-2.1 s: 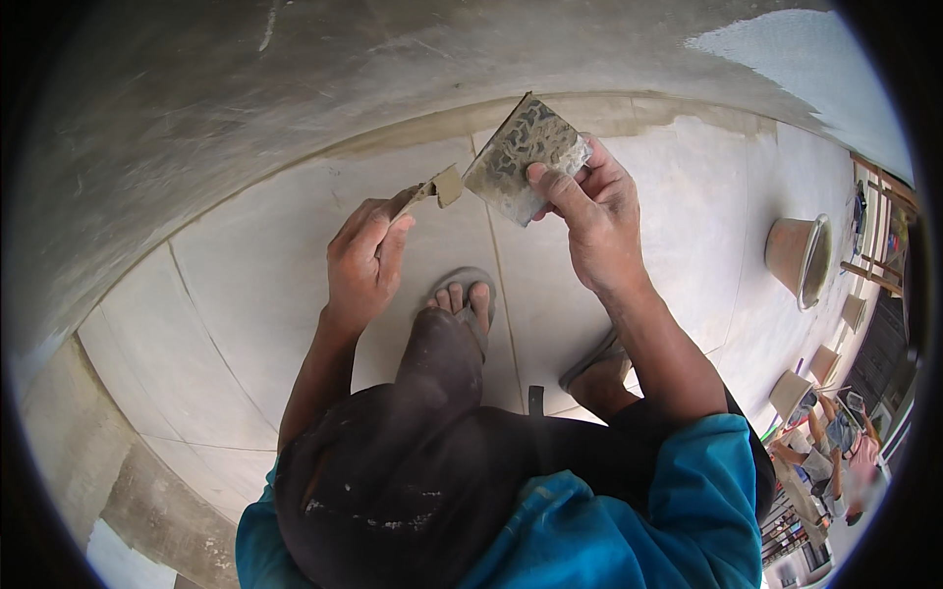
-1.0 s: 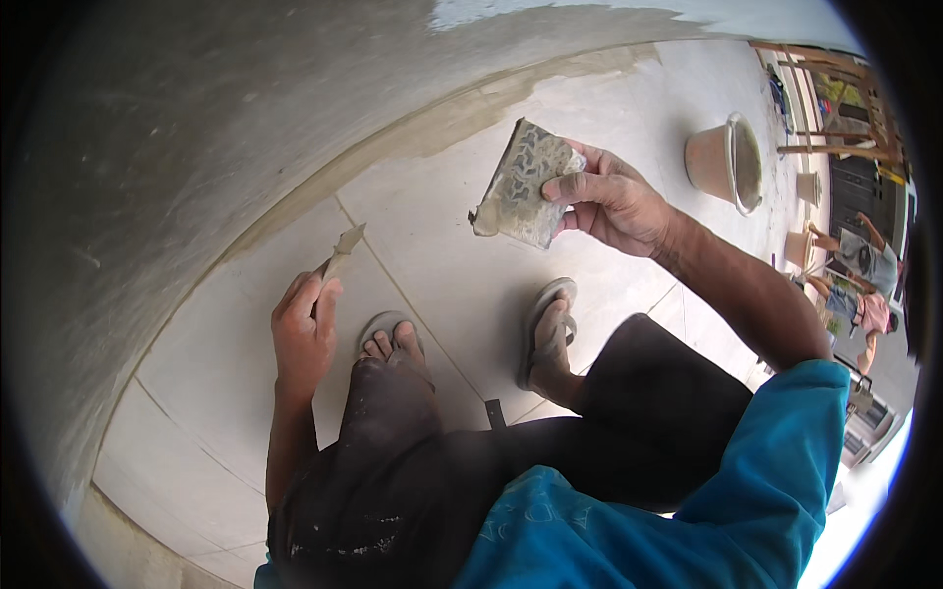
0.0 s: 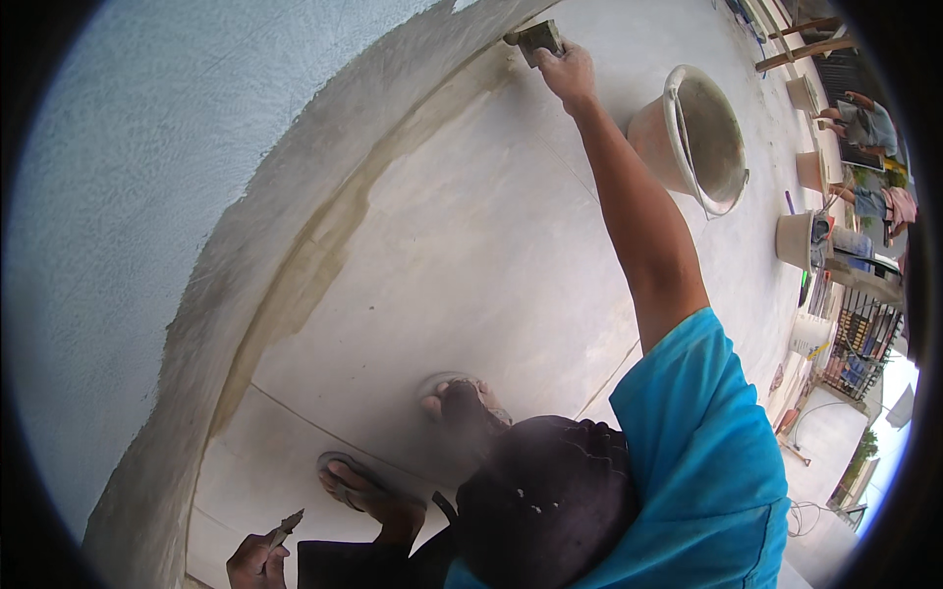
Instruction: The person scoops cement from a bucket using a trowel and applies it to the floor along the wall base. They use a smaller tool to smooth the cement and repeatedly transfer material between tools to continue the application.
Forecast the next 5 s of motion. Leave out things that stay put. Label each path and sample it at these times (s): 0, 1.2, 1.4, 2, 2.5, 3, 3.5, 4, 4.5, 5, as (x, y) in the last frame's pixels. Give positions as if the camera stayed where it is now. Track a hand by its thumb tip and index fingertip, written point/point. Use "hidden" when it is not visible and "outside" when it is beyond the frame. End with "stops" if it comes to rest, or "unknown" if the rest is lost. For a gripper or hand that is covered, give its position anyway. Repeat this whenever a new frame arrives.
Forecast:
rectangular patterned rubber grout pad: (539, 41) (513, 70) (459, 86) (451, 93) (444, 99) (451, 97) (458, 94) (370, 175) (466, 95) (365, 180)
putty knife: (280, 533) (279, 528) (270, 520) (274, 519) (275, 515) (269, 520) (270, 511) (277, 522) (272, 529) (274, 530)
left hand: (275, 548)/(282, 534) (269, 546)/(276, 540) (260, 534)/(267, 524) (263, 536)/(270, 532) (257, 525)/(265, 513) (254, 531)/(264, 520) (253, 522)/(261, 515) (264, 535)/(268, 514) (260, 539)/(263, 521) (261, 540)/(262, 521)
right hand: (539, 53)/(541, 47) (514, 62)/(512, 41) (464, 95)/(466, 74) (519, 49)/(525, 28) (453, 110)/(455, 87) (517, 57)/(527, 44) (457, 100)/(457, 81) (388, 187)/(380, 150) (461, 95)/(466, 77) (378, 196)/(367, 165)

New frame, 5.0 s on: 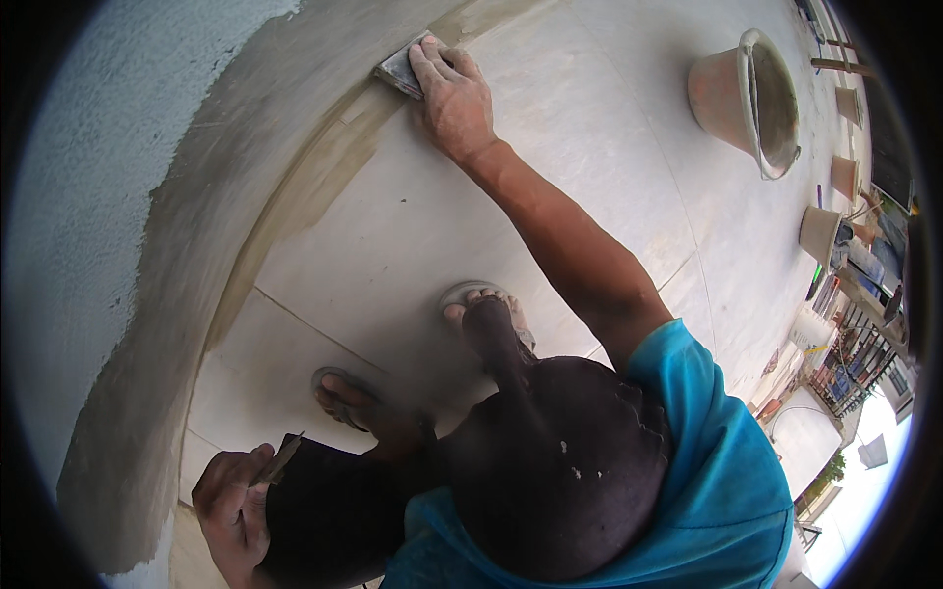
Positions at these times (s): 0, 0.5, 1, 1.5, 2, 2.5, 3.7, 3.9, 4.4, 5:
rectangular patterned rubber grout pad: (408, 66) outside (432, 44) (317, 163) (464, 25) (316, 162) (356, 127) (466, 29) (285, 208) (381, 194)
putty knife: (276, 464) (278, 469) (274, 468) (287, 477) (288, 488) (287, 497) (284, 509) (283, 500) (279, 500) (280, 323)
left hand: (260, 478)/(261, 453) (266, 488)/(265, 459) (262, 484)/(263, 459) (279, 490)/(274, 463) (280, 497)/(272, 471) (282, 503)/(274, 476) (281, 515)/(268, 484) (280, 509)/(268, 478) (275, 506)/(264, 477) (279, 351)/(291, 352)
right hand: (420, 85)/(413, 51) outside (436, 60)/(432, 35) (339, 174)/(321, 141) (459, 39)/(460, 20) (334, 176)/(318, 146) (359, 149)/(351, 121) (459, 45)/(463, 28) (310, 224)/(282, 193) (389, 193)/(372, 191)

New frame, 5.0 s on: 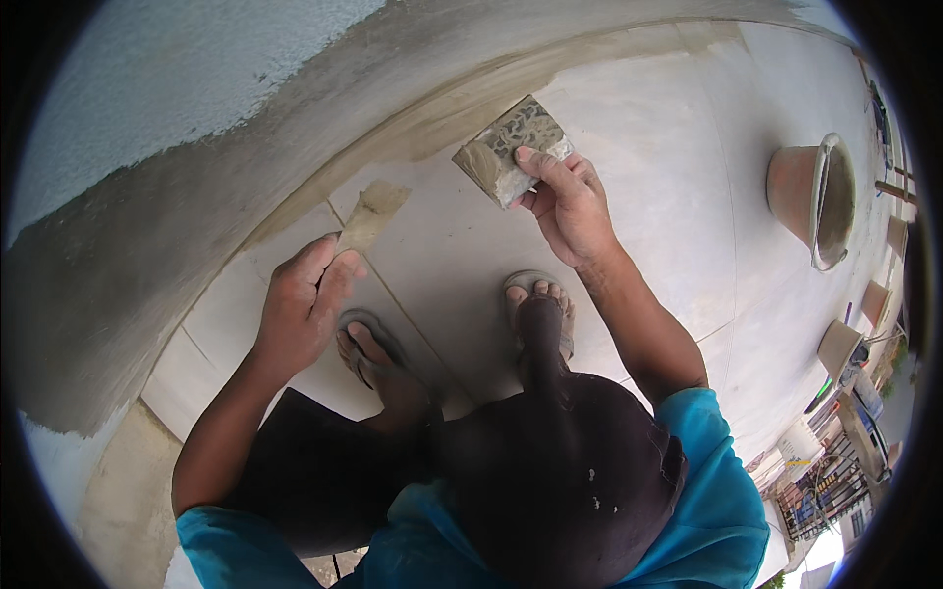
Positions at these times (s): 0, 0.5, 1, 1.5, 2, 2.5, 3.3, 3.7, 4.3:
rectangular patterned rubber grout pad: (513, 150) (567, 151) (582, 148) (744, 93) (731, 34) (746, 44) (748, 53) (711, 36) hidden
putty knife: (358, 233) (458, 175) (476, 184) (613, 161) (638, 167) (641, 183) (645, 187) (641, 184) hidden
left hand: (347, 258)/(354, 267) (444, 206)/(444, 185) (459, 204)/(463, 185) (614, 169)/(598, 178) (637, 168)/(612, 180) (643, 198)/(617, 186) (640, 198)/(625, 188) (638, 196)/(617, 186) unknown
right hand: (523, 151)/(504, 145) (580, 159)/(554, 152) (612, 162)/(579, 126) (748, 100)/(746, 90) (730, 44)/(736, 30) (744, 48)/(745, 39) (744, 52)/(746, 39) (718, 48)/(719, 36) (752, 44)/(751, 38)

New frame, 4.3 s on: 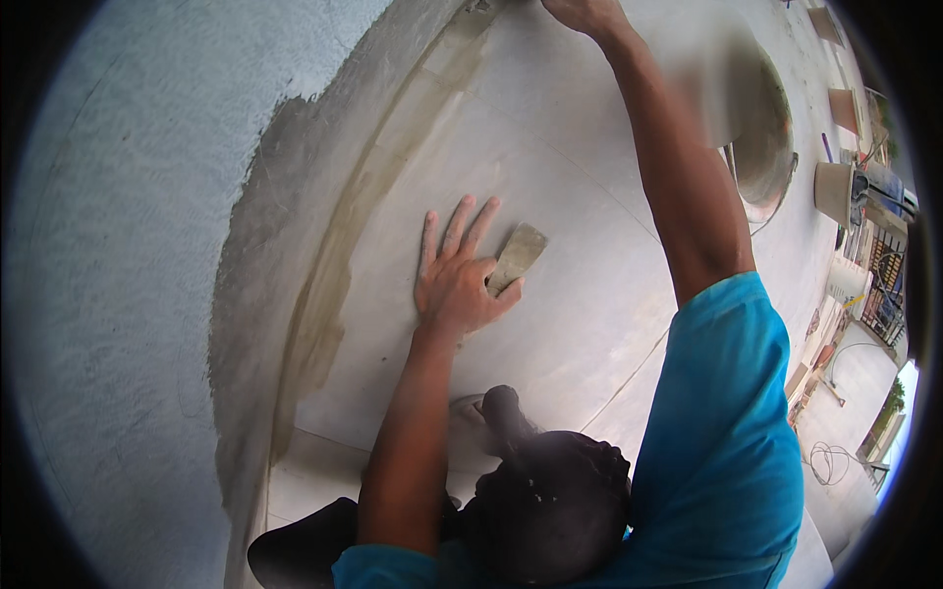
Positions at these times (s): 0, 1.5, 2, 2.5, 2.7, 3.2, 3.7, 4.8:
rectangular patterned rubber grout pad: hidden hidden (435, 64) outside outside (381, 161) (465, 32) (352, 195)
putty knife: hidden (512, 262) (508, 261) (515, 259) (509, 260) (500, 269) (511, 259) (338, 439)
right hand: outside outside (453, 82)/(440, 51) (517, 5)/outside (504, 3)/outside (404, 163)/(384, 135) (471, 48)/(467, 24) (370, 208)/(351, 183)

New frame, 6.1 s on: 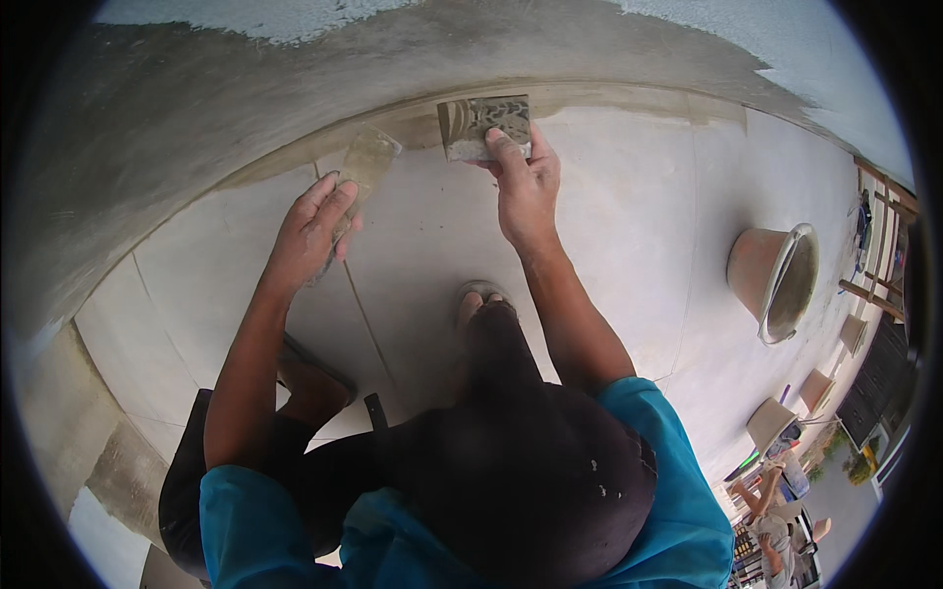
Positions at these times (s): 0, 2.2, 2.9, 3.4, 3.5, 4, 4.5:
rectangular patterned rubber grout pad: (485, 127) (507, 160) (470, 193) (347, 210) (318, 219) (283, 187) (228, 204)
putty knife: (355, 183) (438, 187) (316, 269) (243, 304) (232, 300) (194, 293) (176, 290)
left hand: (352, 184)/(360, 203) (421, 195)/(412, 203) (295, 271)/(284, 285) (230, 315)/(228, 309) (224, 322)/(225, 305) (198, 310)/(198, 306) (184, 296)/(184, 302)
right hand: (484, 136)/(480, 118) (516, 158)/(507, 157) (486, 190)/(469, 182) (350, 208)/(351, 196) (315, 218)/(323, 205) (274, 195)/(288, 189) (227, 217)/(237, 197)

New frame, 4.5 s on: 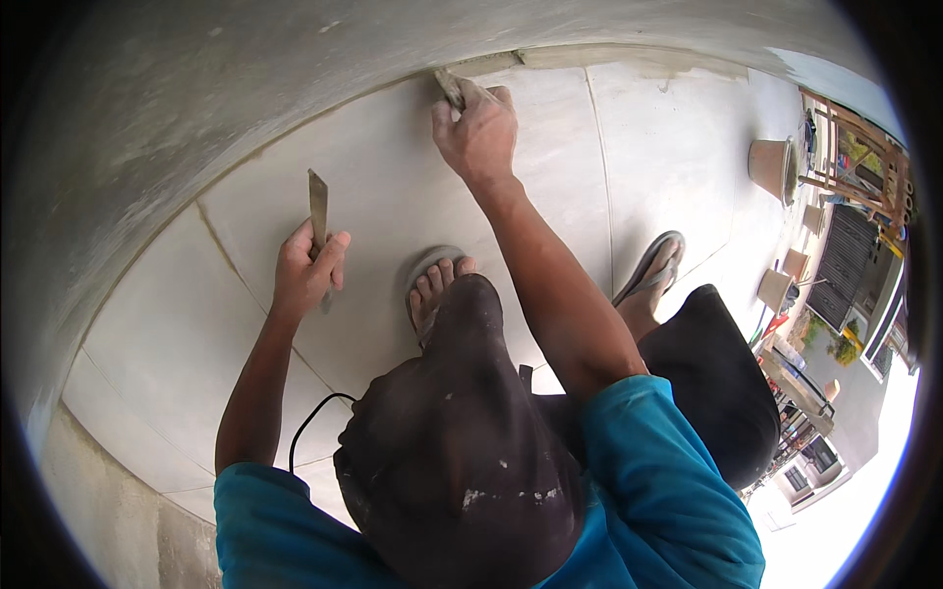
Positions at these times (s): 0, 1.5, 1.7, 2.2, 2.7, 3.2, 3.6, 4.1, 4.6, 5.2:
rectangular patterned rubber grout pad: (449, 90) (512, 67) (432, 83) (389, 96) (475, 70) (365, 111) (549, 59) (522, 65) (620, 60) (597, 54)
putty knife: (320, 228) (196, 329) (203, 325) (203, 324) (205, 323) (205, 322) (204, 323) (203, 324) (200, 324) (212, 316)
left hand: (344, 232)/(333, 247) (181, 323)/(208, 317) (184, 318)/(211, 313) (186, 316)/(214, 311) (184, 317)/(215, 311) (185, 315)/(216, 309) (183, 318)/(213, 312) (184, 317)/(210, 312) (178, 317)/(205, 313) (194, 306)/(224, 302)
right hand: (453, 105)/(466, 83) (504, 71)/(519, 50) (429, 96)/(441, 74) (401, 113)/(415, 96) (466, 82)/(485, 77) (368, 125)/(386, 107) (544, 64)/(561, 58) (509, 74)/(529, 69) (614, 61)/(627, 64) (591, 58)/(601, 46)

